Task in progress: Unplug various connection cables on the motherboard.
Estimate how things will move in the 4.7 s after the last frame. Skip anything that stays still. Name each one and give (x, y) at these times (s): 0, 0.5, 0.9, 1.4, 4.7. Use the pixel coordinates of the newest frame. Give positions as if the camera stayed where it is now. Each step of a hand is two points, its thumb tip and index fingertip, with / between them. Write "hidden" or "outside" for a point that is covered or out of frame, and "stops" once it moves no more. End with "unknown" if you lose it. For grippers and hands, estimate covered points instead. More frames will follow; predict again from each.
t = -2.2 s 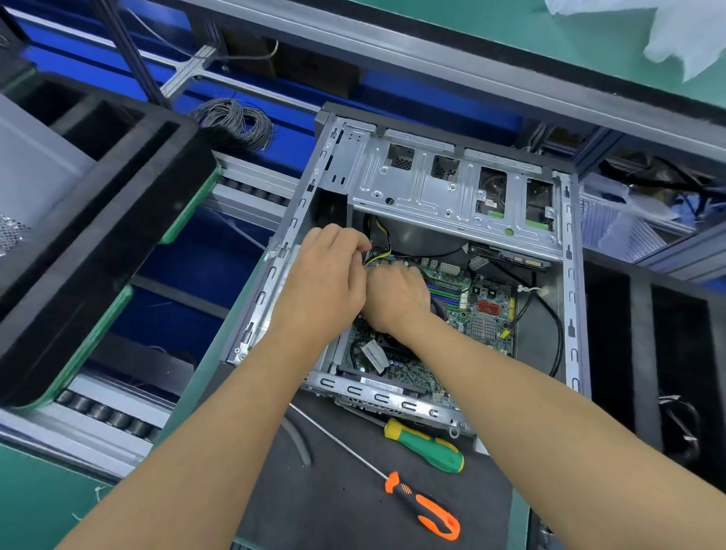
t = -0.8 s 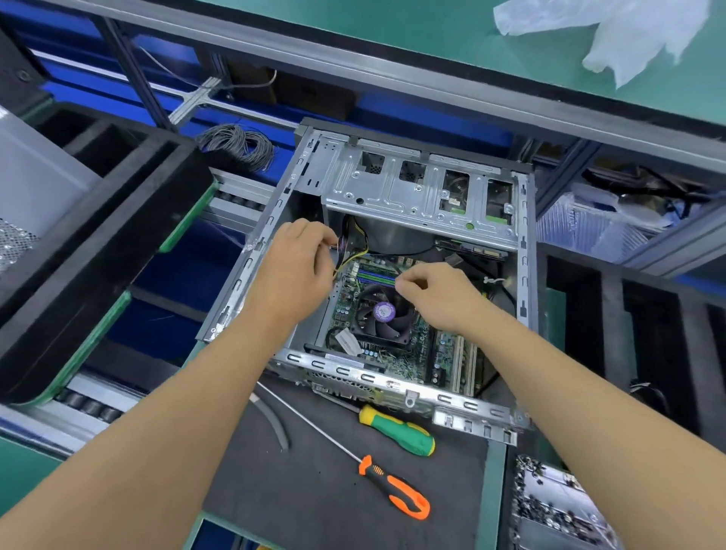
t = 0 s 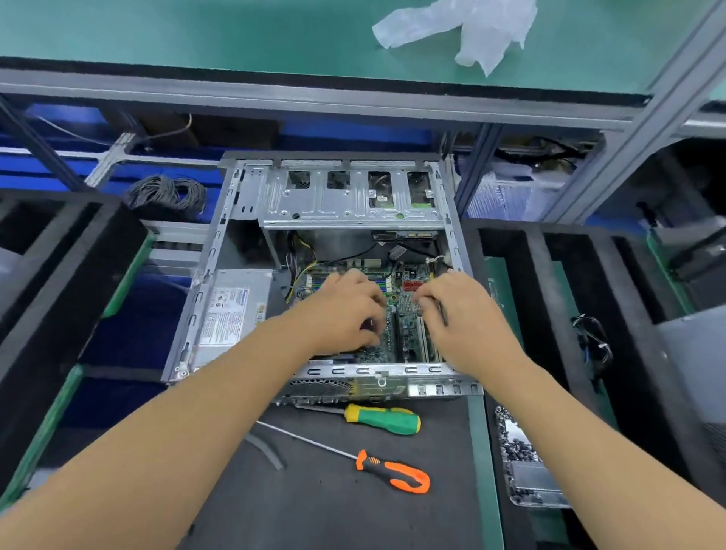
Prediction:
left hand: (384, 340)/(381, 336) (371, 343)/(375, 335) (392, 323)/(396, 319) (369, 329)/(374, 322) (320, 256)/(320, 246)

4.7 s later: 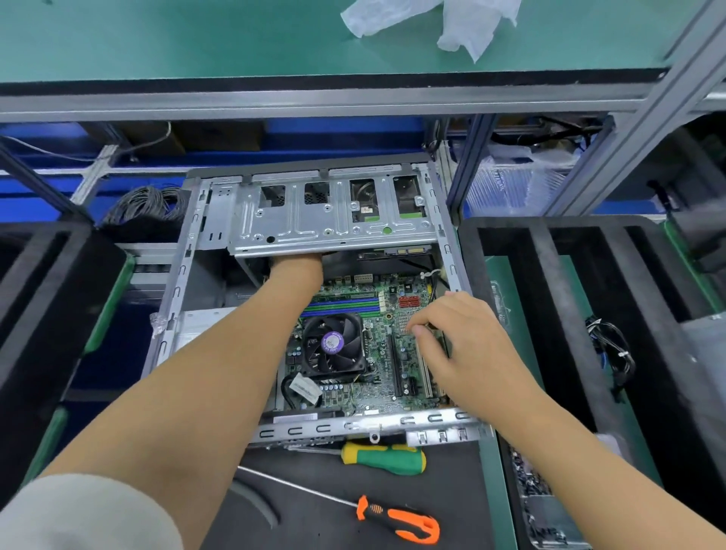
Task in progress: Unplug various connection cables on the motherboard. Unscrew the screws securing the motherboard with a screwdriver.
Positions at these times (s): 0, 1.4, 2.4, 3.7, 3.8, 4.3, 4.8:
long orange and black screwdriver: (363, 508) (363, 508) (383, 495) (530, 500) (541, 488) (604, 281) (480, 91)
green and yellow screwdriver: (363, 455) (370, 448) (391, 467) stops
left hand: (306, 276)/(306, 263) (305, 480)/(305, 456) (270, 480)/(272, 470) (247, 465)/(257, 468) (253, 444)/(260, 443) (297, 362)/(312, 359) (283, 279)/(284, 268)
right hand: (418, 330)/(412, 332) (411, 468)/(409, 440) (431, 511)/(417, 498) (591, 450)/(572, 476) (608, 442)/(586, 461) (683, 217)/(666, 240) outside/(520, 32)

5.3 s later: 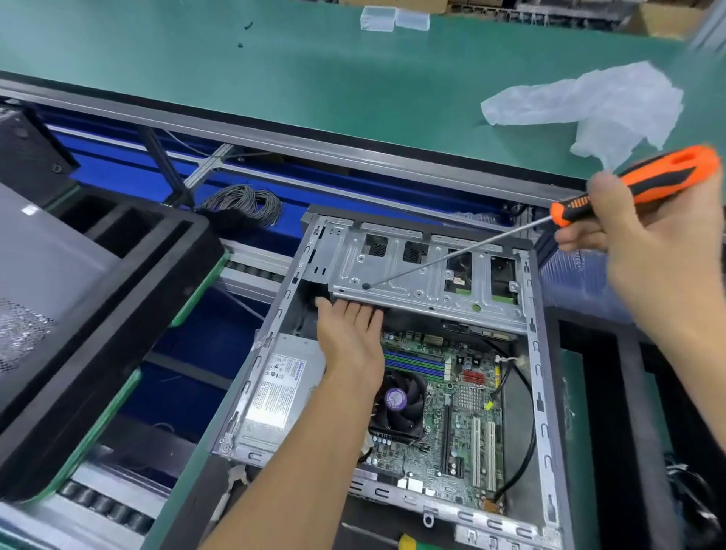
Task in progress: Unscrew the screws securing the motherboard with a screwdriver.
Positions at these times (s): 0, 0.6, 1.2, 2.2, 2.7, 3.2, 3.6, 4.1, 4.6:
long orange and black screwdriver: (559, 214) (358, 198) (370, 209) (364, 224) (368, 224) (372, 225) (374, 228) (372, 227) (365, 226)
left hand: (328, 296)/(347, 304) (359, 326)/(359, 321) (367, 331)/(367, 312) (373, 334)/(366, 307) unknown
right hand: (601, 167)/(605, 182) (328, 169)/(350, 118) (345, 177)/(370, 142) (347, 190)/(347, 180) unknown

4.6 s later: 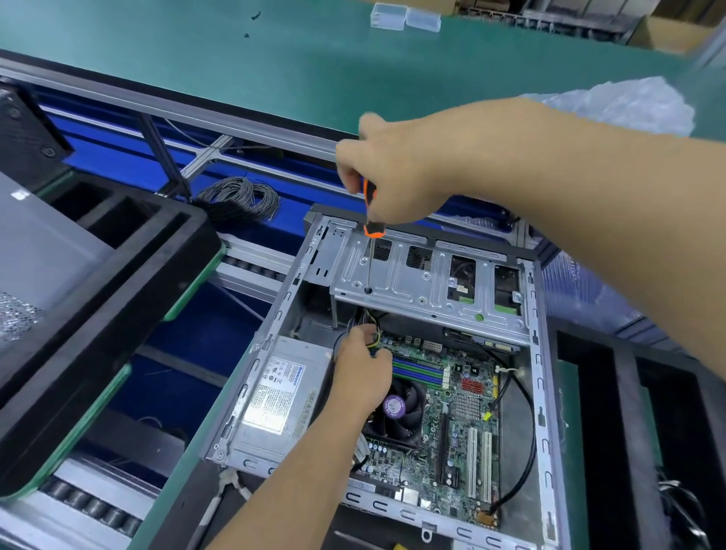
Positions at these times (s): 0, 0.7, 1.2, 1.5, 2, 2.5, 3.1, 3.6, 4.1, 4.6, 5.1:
left hand: (379, 347)/(374, 323) (380, 346)/(378, 323) (381, 346)/(378, 324) (381, 346)/(379, 326) (382, 346)/(380, 326) (383, 347)/(380, 326) (384, 348)/(383, 328) (384, 349)/(388, 331) stops
right hand: (368, 198)/(374, 182) (347, 196)/(383, 184) (366, 206)/(360, 192) (368, 202)/(366, 190) (359, 199)/(393, 179) (342, 199)/(390, 186) (340, 202)/(385, 185) (357, 197)/(377, 196) (369, 211)/(360, 197) (366, 202)/(380, 184) (343, 205)/(388, 191)

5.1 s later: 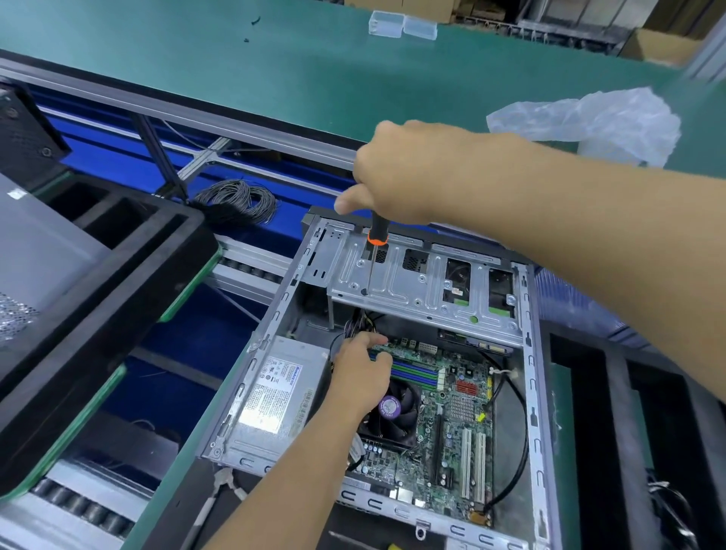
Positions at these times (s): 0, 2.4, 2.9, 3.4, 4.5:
long orange and black screwdriver: (377, 239) hidden (644, 304) (618, 327) (407, 271)
yellow and black power cable bundle: (362, 325) hidden (362, 344) stops

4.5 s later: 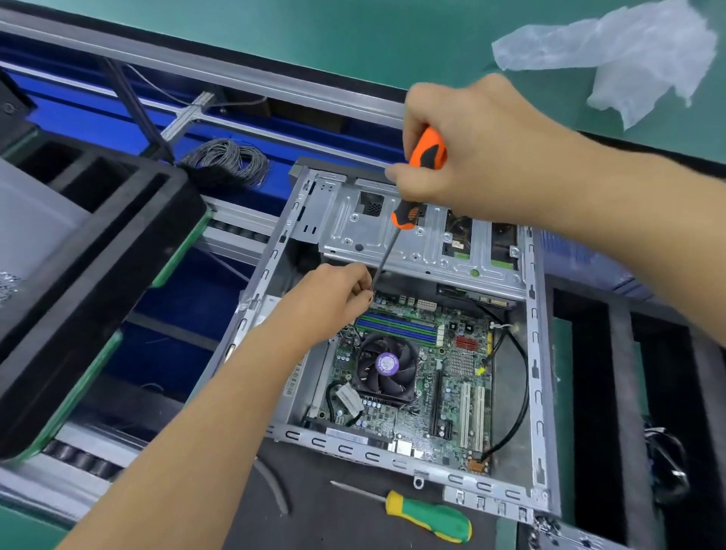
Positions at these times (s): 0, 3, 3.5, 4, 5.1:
long orange and black screwdriver: (403, 220) (362, 216) (356, 213) (348, 212) (345, 215)
left hand: (367, 292)/(365, 289) (348, 245)/(339, 217) (351, 205)/(369, 187) (365, 211)/(350, 200) (365, 209)/(359, 201)
right hand: (389, 170)/(414, 153) (337, 180)/(371, 164) (324, 197)/(363, 154) (333, 204)/(344, 166) (318, 205)/(332, 158)

